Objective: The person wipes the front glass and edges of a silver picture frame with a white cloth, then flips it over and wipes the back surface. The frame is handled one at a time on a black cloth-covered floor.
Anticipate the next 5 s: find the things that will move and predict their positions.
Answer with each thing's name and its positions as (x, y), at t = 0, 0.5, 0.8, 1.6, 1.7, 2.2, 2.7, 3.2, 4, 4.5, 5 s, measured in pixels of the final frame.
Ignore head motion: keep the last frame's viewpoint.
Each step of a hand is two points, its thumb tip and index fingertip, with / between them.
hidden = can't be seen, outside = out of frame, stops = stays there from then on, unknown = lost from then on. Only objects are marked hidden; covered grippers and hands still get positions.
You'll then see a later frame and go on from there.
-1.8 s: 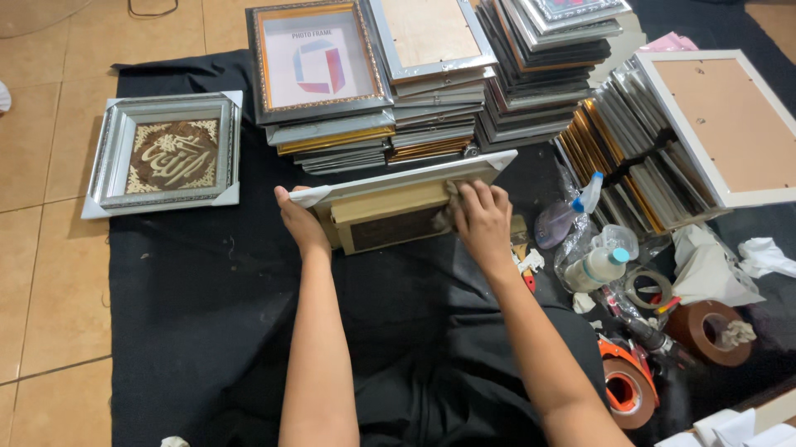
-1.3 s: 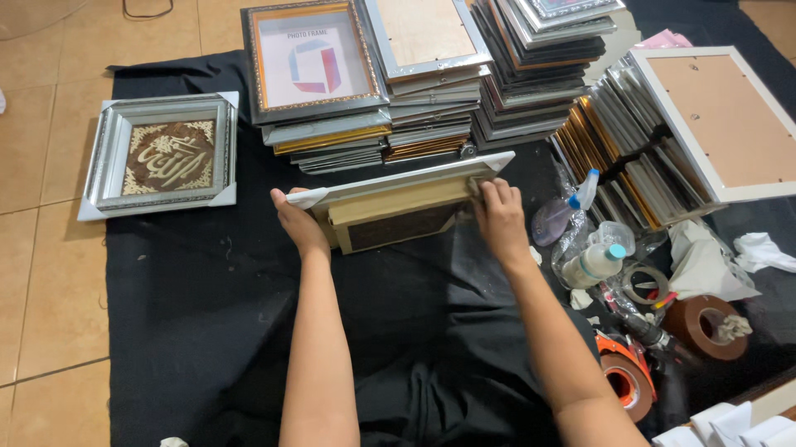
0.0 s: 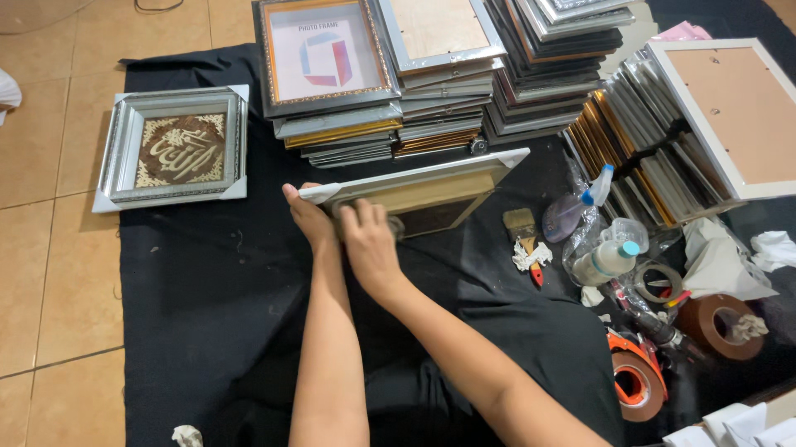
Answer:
silver picture frame with tan box back: (413, 201) (408, 201) (406, 199) (406, 199) (406, 198) (405, 199) (409, 199) (405, 196) (402, 196) (408, 191) (398, 193)
dirty white wiping cloth: (383, 223) (503, 186) (454, 182) (497, 181) (501, 174) (486, 191) (494, 176) (487, 198) (419, 174) (319, 181) (463, 173)
left hand: (290, 185)/(327, 190) (286, 183)/(323, 186) (288, 185)/(322, 187) (289, 176)/(318, 178) (288, 178)/(320, 179) (288, 178)/(318, 180) (289, 175)/(316, 179) (286, 174)/(312, 176) (294, 166)/(315, 171) (293, 169)/(312, 174) (283, 170)/(310, 175)
right hand: (353, 223)/(345, 213) (516, 190)/(514, 175) (447, 191)/(451, 179) (497, 190)/(490, 179) (504, 187)/(498, 175) (509, 175)/(503, 165) (500, 170)/(494, 165) (490, 190)/(490, 184) (435, 172)/(434, 143) (316, 193)/(293, 188) (469, 172)/(468, 155)

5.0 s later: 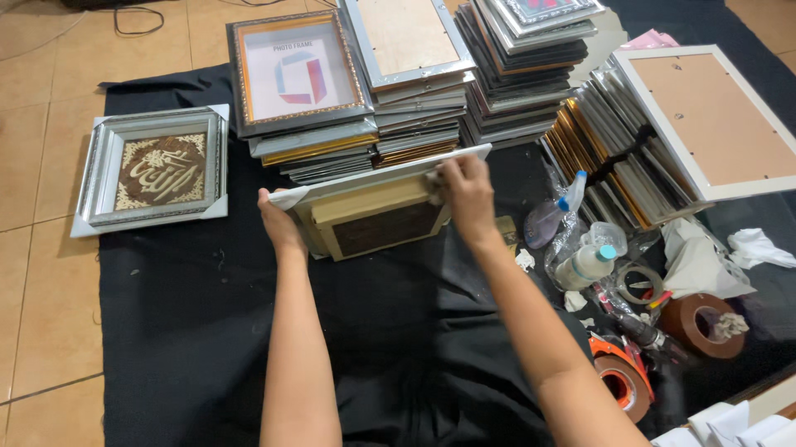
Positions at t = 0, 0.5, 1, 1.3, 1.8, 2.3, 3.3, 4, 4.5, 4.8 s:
silver picture frame with tan box back: (377, 206) (378, 199) (379, 200) (394, 188) (394, 208) (378, 205) (394, 209) (385, 212) (386, 210) (391, 206)
dirty white wiping cloth: (438, 185) (460, 214) (453, 211) (481, 184) (399, 189) (386, 182) (331, 198) (481, 169) (438, 188) (378, 211)
left hand: (260, 189)/(288, 192) (347, 165)/(333, 153) (365, 180)/(355, 178) (344, 192)/(335, 191) (309, 235)/(308, 229) (274, 214)/(293, 197) (276, 190)/(299, 199) stops
right hand: (444, 183)/(441, 167) (456, 186)/(460, 169) (460, 191)/(461, 180) (479, 160)/(482, 149) (404, 189)/(390, 175) (385, 191)/(367, 168) (341, 205)/(330, 179) (492, 176)/(490, 147) (438, 193)/(442, 176) (349, 212)/(350, 196)

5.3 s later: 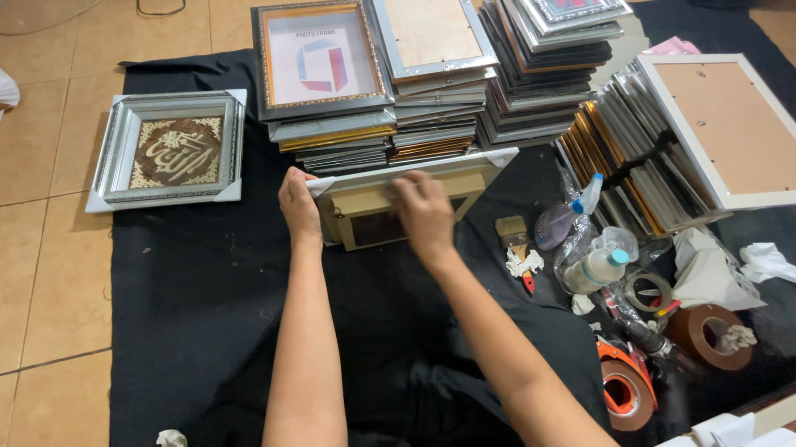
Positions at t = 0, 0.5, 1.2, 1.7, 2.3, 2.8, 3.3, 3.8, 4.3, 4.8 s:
dirty white wiping cloth: (397, 194) (359, 203) (430, 200) (462, 206) (438, 199) (321, 193) (465, 191) (522, 181) (484, 183) (474, 207)
right hand: (402, 195)/(395, 184) (362, 218)/(340, 203) (438, 212)/(430, 198) (469, 204)/(458, 197) (445, 204)/(441, 190) (331, 212)/(317, 209) (478, 191)/(468, 184) (530, 188)/(526, 172) (497, 176)/(493, 166) (495, 193)/(489, 182)

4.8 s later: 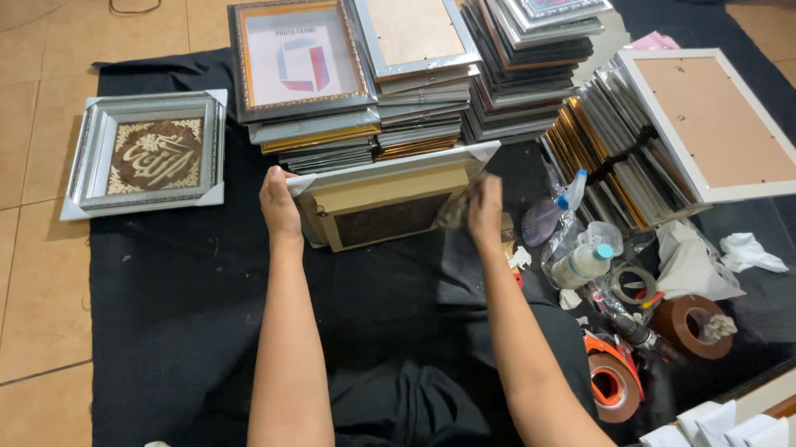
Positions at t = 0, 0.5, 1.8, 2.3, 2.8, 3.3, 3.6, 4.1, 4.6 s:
silver picture frame with tan box back: (387, 200) (390, 201) (405, 202) (389, 204) (393, 200) (397, 203) (402, 196) stops
dirty white wiping cloth: (458, 209) (459, 223) (418, 185) (401, 185) (354, 175) (438, 164) (502, 183) (403, 199) (364, 217)
left hand: (275, 171)/(298, 183) (275, 169)/(296, 183) (308, 224)/(305, 224) (293, 204)/(308, 196) (287, 201)/(306, 197) (293, 176)/(302, 172) (296, 170)/(306, 157) (303, 178)/(315, 176) (301, 180)/(313, 181)
right hand: (479, 194)/(472, 183) (458, 189)/(455, 181) (408, 180)/(416, 169) (383, 183)/(396, 170) (355, 187)/(349, 177) (438, 170)/(435, 161) (509, 168)/(524, 155) (397, 191)/(400, 187) (364, 208)/(360, 205)

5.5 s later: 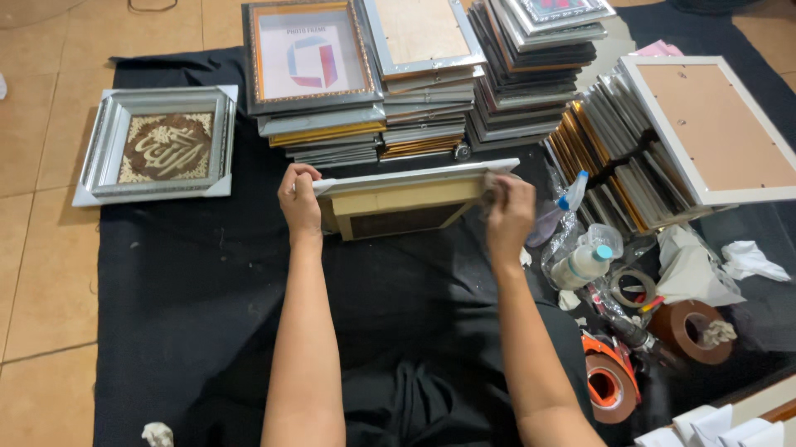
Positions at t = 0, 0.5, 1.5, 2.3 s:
dirty white wiping cloth: (493, 192) (486, 183) (487, 187) (372, 189)
right hand: (500, 186)/(496, 179) (487, 174)/(499, 149) (485, 173)/(496, 145) (358, 216)/(360, 194)

